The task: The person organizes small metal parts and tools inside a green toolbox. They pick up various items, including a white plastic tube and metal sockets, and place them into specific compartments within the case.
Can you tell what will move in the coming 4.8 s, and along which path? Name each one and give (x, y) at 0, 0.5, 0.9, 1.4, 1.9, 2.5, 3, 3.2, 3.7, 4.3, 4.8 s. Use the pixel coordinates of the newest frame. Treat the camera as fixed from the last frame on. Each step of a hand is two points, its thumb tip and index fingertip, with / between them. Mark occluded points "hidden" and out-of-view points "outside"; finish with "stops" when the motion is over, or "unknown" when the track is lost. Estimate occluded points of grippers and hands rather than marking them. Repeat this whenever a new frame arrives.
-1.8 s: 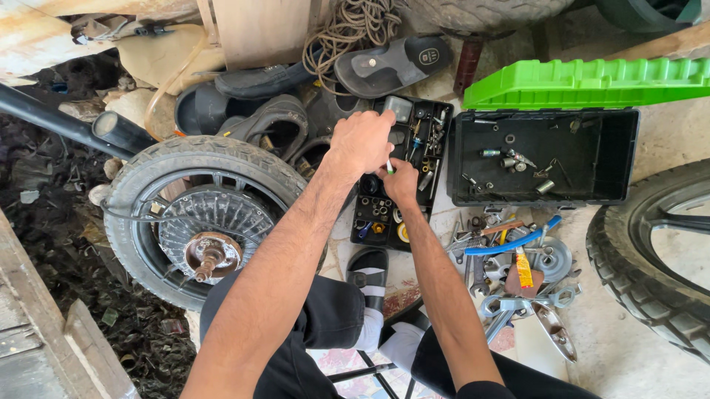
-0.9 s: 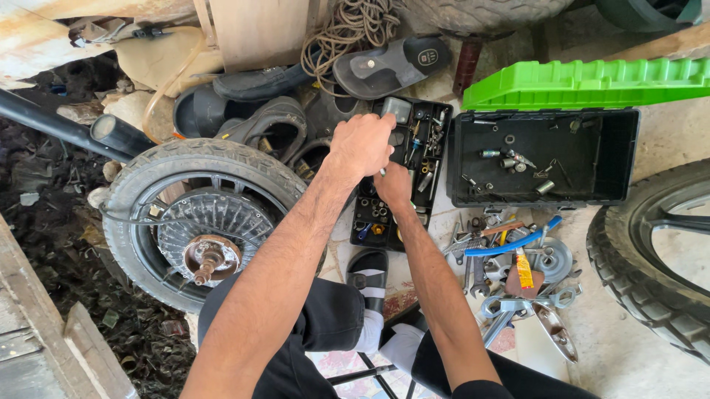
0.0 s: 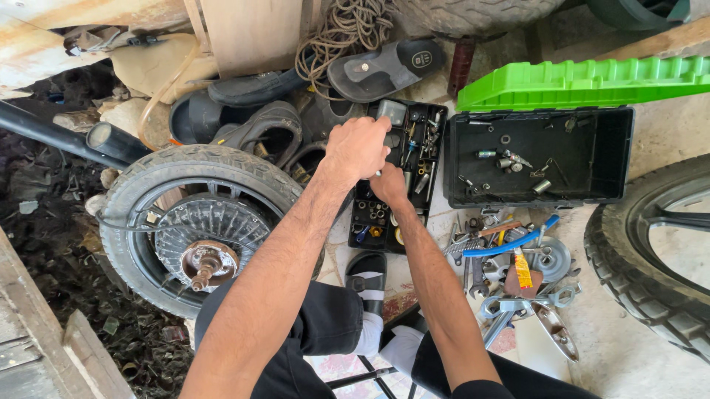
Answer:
green and white toothbrush: (392, 185) (421, 156) (500, 154) (496, 164) (497, 168) (501, 162) (488, 158) stops
small metal bolt: (466, 181) (466, 181) (466, 181) (466, 181) (466, 181) (466, 181) hidden hidden hidden (492, 172) hidden
left hand: (385, 152)/(383, 129) (388, 158)/(386, 136) (398, 165)/(401, 143) (405, 164)/(407, 146) (406, 166)/(408, 148) (409, 171)/(413, 156) (415, 173)/(417, 157) (417, 173)/(420, 157) (416, 177)/(420, 160) (423, 191)/(428, 176) (437, 196)/(439, 187)
right hand: (369, 172)/(376, 170) (411, 160)/(411, 155) (474, 149)/(482, 152) (481, 164)/(484, 147) (476, 171)/(480, 154) (487, 164)/(488, 153) (448, 185)/(449, 174) (450, 175)/(448, 176) (455, 176)/(456, 166) (489, 180)/(482, 179) (481, 230)/(473, 223)

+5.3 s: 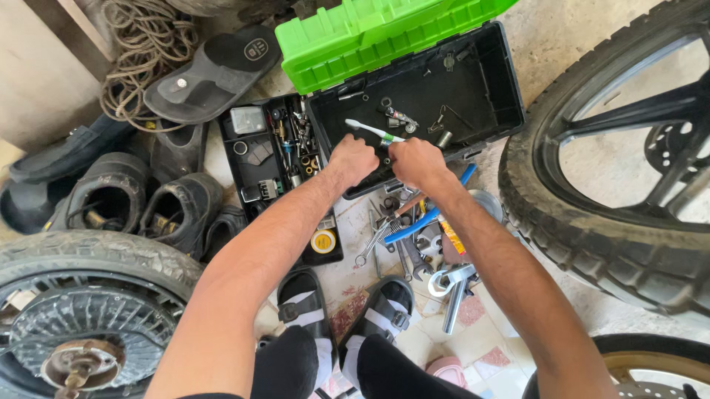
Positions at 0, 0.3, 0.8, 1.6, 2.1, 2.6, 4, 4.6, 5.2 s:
small metal bolt: hidden hidden hidden hidden (375, 175) (285, 207) hidden hidden hidden
left hand: (354, 175)/(361, 171) (361, 169)/(364, 170) (368, 161)/(370, 148) (382, 201)/(376, 188) (386, 220)/(377, 213) (302, 216)/(299, 205) (317, 196)/(311, 190) (412, 137)/(415, 124) (420, 124)/(433, 91)
right hand: (401, 164)/(396, 161) (394, 158)/(391, 154) (389, 154)/(395, 153) (388, 163)/(392, 156) (383, 172)/(386, 166) (312, 200)/(314, 198) (344, 165)/(343, 158) (443, 92)/(450, 79) (445, 89)/(460, 65)

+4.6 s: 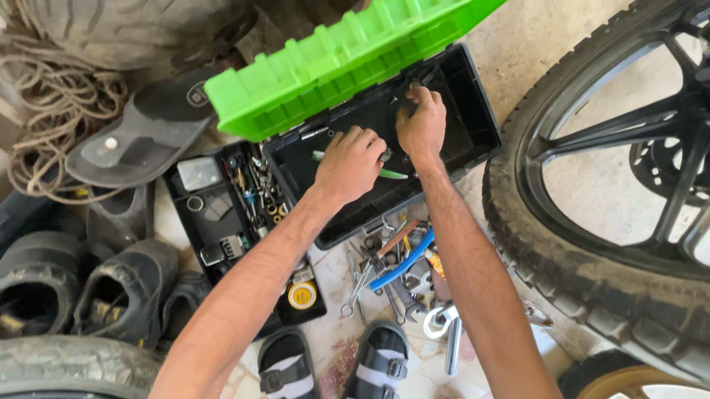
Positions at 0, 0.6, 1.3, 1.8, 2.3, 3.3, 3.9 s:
small silver screw: hidden hidden (412, 91) (400, 90) (340, 144) (247, 194) (266, 190)
left hand: (379, 166)/(379, 152) (386, 146)/(394, 110) (374, 139)/(382, 111) (386, 123)/(382, 99) (335, 139)/(337, 132) (244, 203)/(243, 193) (263, 195)/(264, 188)
right hand: (404, 109)/(410, 95) (407, 103)/(418, 76) (409, 104)/(413, 89) (398, 96)/(404, 89) (342, 155)/(344, 139) (272, 195)/(269, 183) (296, 189)/(295, 180)

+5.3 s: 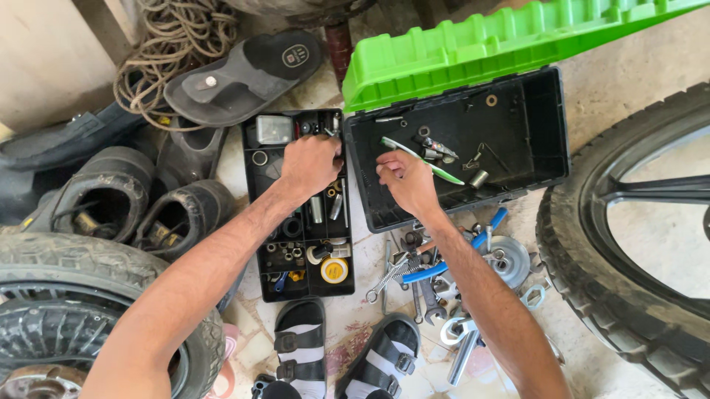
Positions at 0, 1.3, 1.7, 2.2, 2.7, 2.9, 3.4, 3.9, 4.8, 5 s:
thin dark metal pin: (496, 158) hidden (482, 137) (403, 151) (333, 207) hidden hidden hidden hidden hidden
left hand: (337, 163)/(335, 154) (370, 171)/(364, 165) (377, 173)/(373, 165) (356, 174)/(356, 167) (317, 188)/(315, 180) (315, 188)/(314, 180) (314, 191)/(317, 178) (314, 188)/(316, 179) (360, 170)/(356, 165) (377, 170)/(372, 165)
right hand: (380, 169)/(379, 162) (484, 167)/(490, 155) (478, 153)/(484, 142) (402, 174)/(400, 143) (331, 210)/(333, 207) (322, 207)/(325, 203) (326, 207)/(325, 204) (327, 208)/(326, 204) (414, 147)/(419, 124) (412, 151)/(416, 133)

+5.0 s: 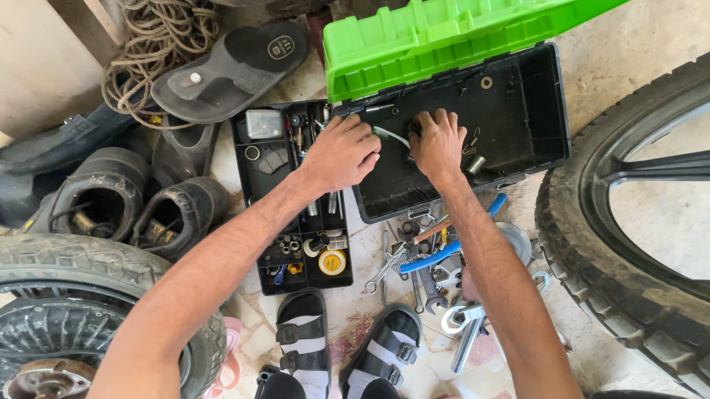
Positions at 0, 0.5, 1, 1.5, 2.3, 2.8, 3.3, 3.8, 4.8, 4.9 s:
green and white toothbrush: (414, 149) (414, 149) (414, 149) (415, 148) (445, 128) (546, 224) outside outside hidden hidden
short metal socket nut: hidden hidden (385, 133) (381, 130) (422, 113) (474, 136) (382, 193) (327, 219) (342, 202) (343, 199)
left hand: (375, 157)/(370, 153) (370, 142)/(367, 136) (380, 142)/(378, 132) (379, 135)/(374, 129) (425, 122)/(415, 121) (482, 191)/(483, 146) (404, 356)/(410, 256) outside/(268, 354) outside/(254, 354) outside/(246, 360)
right hand: (414, 137)/(417, 118) (414, 139)/(416, 126) (396, 136)/(399, 115) (404, 144)/(405, 136) (438, 132)/(442, 117) (541, 230)/(544, 197) outside unknown

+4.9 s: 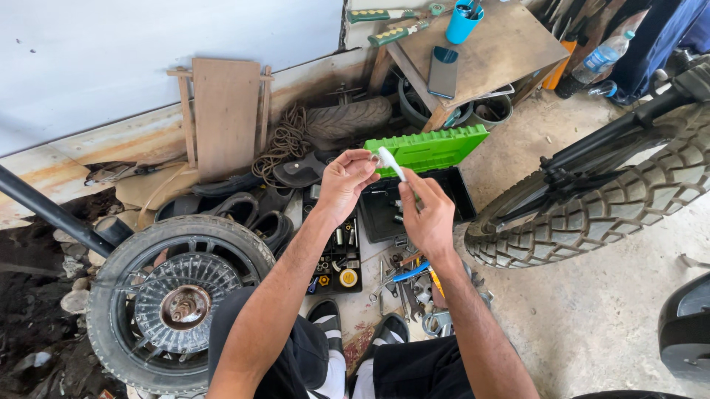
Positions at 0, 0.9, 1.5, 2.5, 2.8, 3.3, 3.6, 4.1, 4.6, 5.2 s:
green and white toothbrush: (409, 186) (413, 186) (413, 188) (424, 191) (427, 190) (432, 189) (432, 189) (441, 190) (431, 194) (431, 196)
short metal socket nut: (375, 157) (381, 161) (380, 160) (385, 166) (384, 168) (382, 171) (381, 171) (384, 171) stops
left hand: (368, 166)/(367, 155) (374, 168)/(375, 159) (373, 165)/(376, 155) (384, 177)/(383, 162) (384, 178)/(375, 149) (383, 182)/(374, 154) (385, 183)/(376, 156) (385, 181)/(376, 159) stops
right hand: (404, 185)/(404, 168) (406, 184)/(407, 167) (408, 187)/(408, 170) (414, 185)/(413, 171) (418, 186)/(417, 172) (421, 186)/(419, 171) (419, 186)/(417, 172) (427, 186)/(426, 173) (420, 191)/(417, 178) (420, 192)/(418, 179)

